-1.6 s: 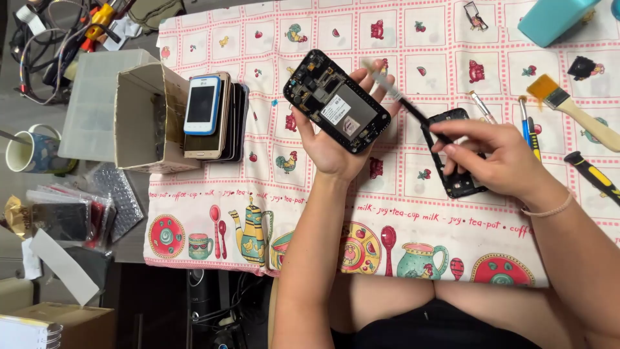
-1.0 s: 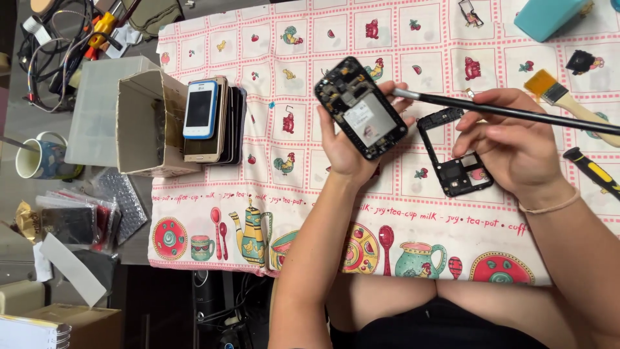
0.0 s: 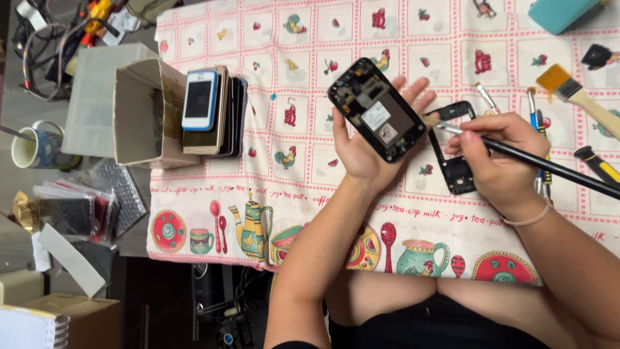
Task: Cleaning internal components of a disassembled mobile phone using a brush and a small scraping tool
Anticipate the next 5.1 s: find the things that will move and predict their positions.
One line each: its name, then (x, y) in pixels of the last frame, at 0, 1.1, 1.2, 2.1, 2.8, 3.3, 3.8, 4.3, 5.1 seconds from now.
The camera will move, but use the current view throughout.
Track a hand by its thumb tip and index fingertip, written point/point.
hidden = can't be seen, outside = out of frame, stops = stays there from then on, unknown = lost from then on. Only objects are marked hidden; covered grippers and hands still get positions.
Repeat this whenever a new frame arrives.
opened black phone with exposed circuitry: (377, 110) (363, 115) (360, 114) (365, 117) (367, 117) (363, 117) (364, 117) (364, 118) (370, 118)
long black-handled brush: (528, 158) (496, 213) (500, 227) (497, 215) (511, 213) (497, 220) (495, 234) (516, 214) (511, 214)
left hand: (336, 108)/(403, 78) (316, 122)/(387, 86) (312, 122)/(382, 86) (320, 122)/(391, 90) (320, 122)/(393, 89) (315, 123)/(387, 89) (317, 124)/(388, 88) (317, 124)/(389, 90) (324, 123)/(398, 92)
right hand: (465, 128)/(466, 127) (436, 158)/(426, 149) (416, 185)/(404, 172) (441, 160)/(429, 151) (445, 155)/(435, 144) (429, 170)/(419, 161) (413, 190)/(401, 180) (445, 153)/(435, 146) (446, 159)/(434, 158)

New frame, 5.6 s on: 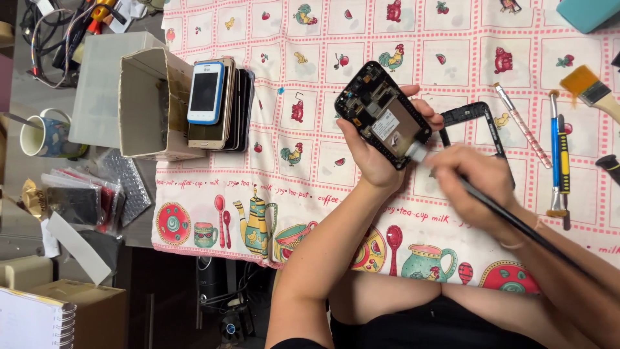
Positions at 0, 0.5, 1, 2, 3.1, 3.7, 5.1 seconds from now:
opened black phone with exposed circuitry: (384, 115) (391, 118) (395, 119) (418, 124) (409, 138) (409, 142) (419, 146)
long black-handled brush: (515, 222) (516, 226) (507, 232) (517, 208) (513, 227) (511, 216) (515, 217)
left hand: (340, 123)/(414, 92) (348, 124)/(425, 96) (351, 122)/(430, 98) (386, 117)/(438, 82) (363, 119)/(419, 100) (358, 122)/(420, 103) (379, 124)/(433, 108)
right hand: (442, 164)/(429, 165) (442, 163)/(435, 154) (434, 181)/(426, 167) (472, 166)/(465, 154) (445, 171)/(435, 159) (450, 161)/(444, 155) (461, 155)/(453, 150)

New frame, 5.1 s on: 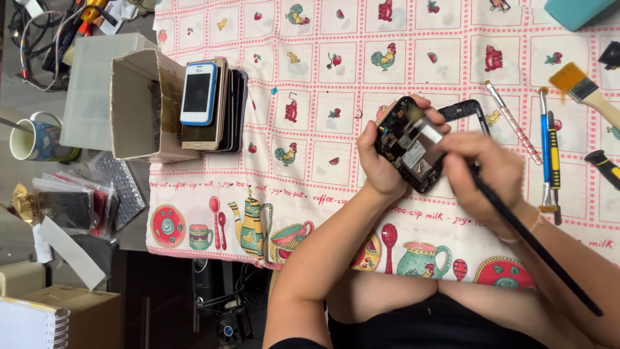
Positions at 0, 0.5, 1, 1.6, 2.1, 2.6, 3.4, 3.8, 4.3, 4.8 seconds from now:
long black-handled brush: (505, 212) (494, 223) (496, 233) (516, 205) (499, 234) (504, 217) (495, 223) (510, 207) (493, 239) (498, 209)
left hand: (371, 123)/(424, 106) (374, 125)/(427, 107) (371, 127)/(429, 102) (379, 116)/(427, 100) (377, 123)/(426, 103) (374, 124)/(423, 101) (361, 123)/(413, 98) (362, 121)/(414, 97) (357, 118)/(408, 94) (363, 109)/(417, 94)
right hand: (452, 152)/(444, 148) (435, 173)/(428, 164) (423, 194)/(414, 180) (469, 141)/(467, 134) (427, 190)/(418, 182) (451, 160)/(445, 164) (438, 167)/(437, 164) (460, 148)/(457, 141) (421, 191)/(413, 182) (444, 185)/(434, 183)

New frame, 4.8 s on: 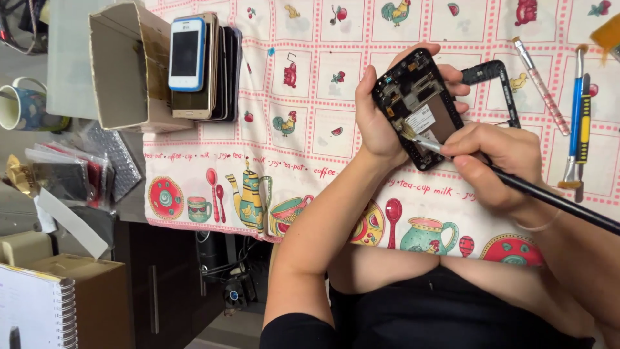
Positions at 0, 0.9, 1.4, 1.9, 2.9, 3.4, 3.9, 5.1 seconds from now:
opened black phone with exposed circuitry: (418, 109) (413, 106) (408, 103) (388, 94) stops
long black-handled brush: (518, 184) (539, 171) (538, 169) (529, 183) (530, 187) (511, 212) (536, 236) (538, 211)
left hand: (372, 69)/(435, 51) (368, 58)/(439, 48) (363, 56)/(421, 46) (332, 63)/(393, 54) (326, 64)/(380, 30) (326, 60)/(380, 26) (325, 59)/(381, 24) (325, 67)/(376, 30)
right hand: (459, 157)/(448, 154) (491, 135)/(473, 137) (487, 138)/(474, 139) (483, 141)/(463, 143) (446, 137)/(434, 121) (436, 130)/(428, 116) (421, 154)/(414, 151) (466, 152)/(436, 125)

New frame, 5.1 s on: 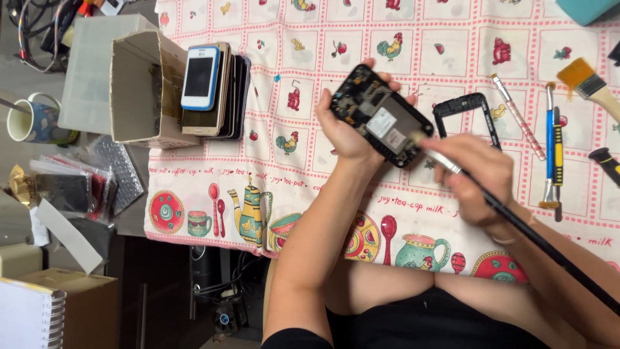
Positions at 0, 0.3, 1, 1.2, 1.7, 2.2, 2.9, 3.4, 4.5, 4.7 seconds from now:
opened black phone with exposed circuitry: (382, 115) (417, 138) (418, 132) (418, 138) (415, 132) (413, 132) (411, 133) (412, 133) (394, 123) (389, 120)
long black-handled brush: (516, 221) (513, 188) (493, 221) (509, 191) (503, 227) (509, 212) (509, 220) (517, 219) (538, 178) (535, 183)
left hand: (326, 92)/(371, 62) (378, 103)/(428, 86) (388, 111)/(426, 91) (385, 113)/(429, 89) (378, 110)/(421, 86) (374, 108)/(422, 81) (368, 106)/(421, 80) (371, 105)/(421, 84) (346, 87)/(399, 71) (334, 91)/(382, 69)
right hand: (451, 168)/(424, 145) (458, 135)/(467, 134) (418, 180)/(424, 172) (456, 132)/(469, 136) (422, 176)/(431, 171) (432, 160)/(439, 161) (429, 161)/(424, 155) (440, 163)/(427, 157) (477, 156)/(462, 160) (472, 159)/(454, 161)

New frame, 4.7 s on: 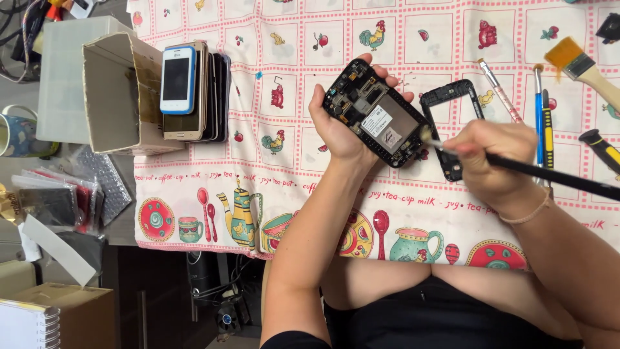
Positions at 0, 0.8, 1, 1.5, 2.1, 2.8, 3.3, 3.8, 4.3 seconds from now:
opened black phone with exposed circuitry: (378, 112) (373, 106) (381, 99) (366, 96) (365, 101) (361, 102) (359, 103) (365, 106) (374, 106)
long black-handled brush: (531, 171) (513, 173) (520, 168) (522, 144) (512, 173) (513, 164) (495, 202) (501, 205) (509, 158)
left hand: (320, 85)/(368, 59) (311, 91)/(347, 54) (314, 88)/(399, 51) (300, 90)/(381, 58) (300, 101)/(383, 66) (296, 100)/(377, 66) (294, 101)/(369, 68) (300, 103)/(376, 71) (311, 88)/(391, 63)
right hand: (465, 149)/(447, 151) (429, 125)/(432, 109) (436, 122)/(442, 110) (445, 121)/(443, 120) (423, 146)/(409, 140) (436, 124)/(422, 123) (415, 160)/(402, 151) (417, 162)/(401, 155) (455, 131)/(459, 130)

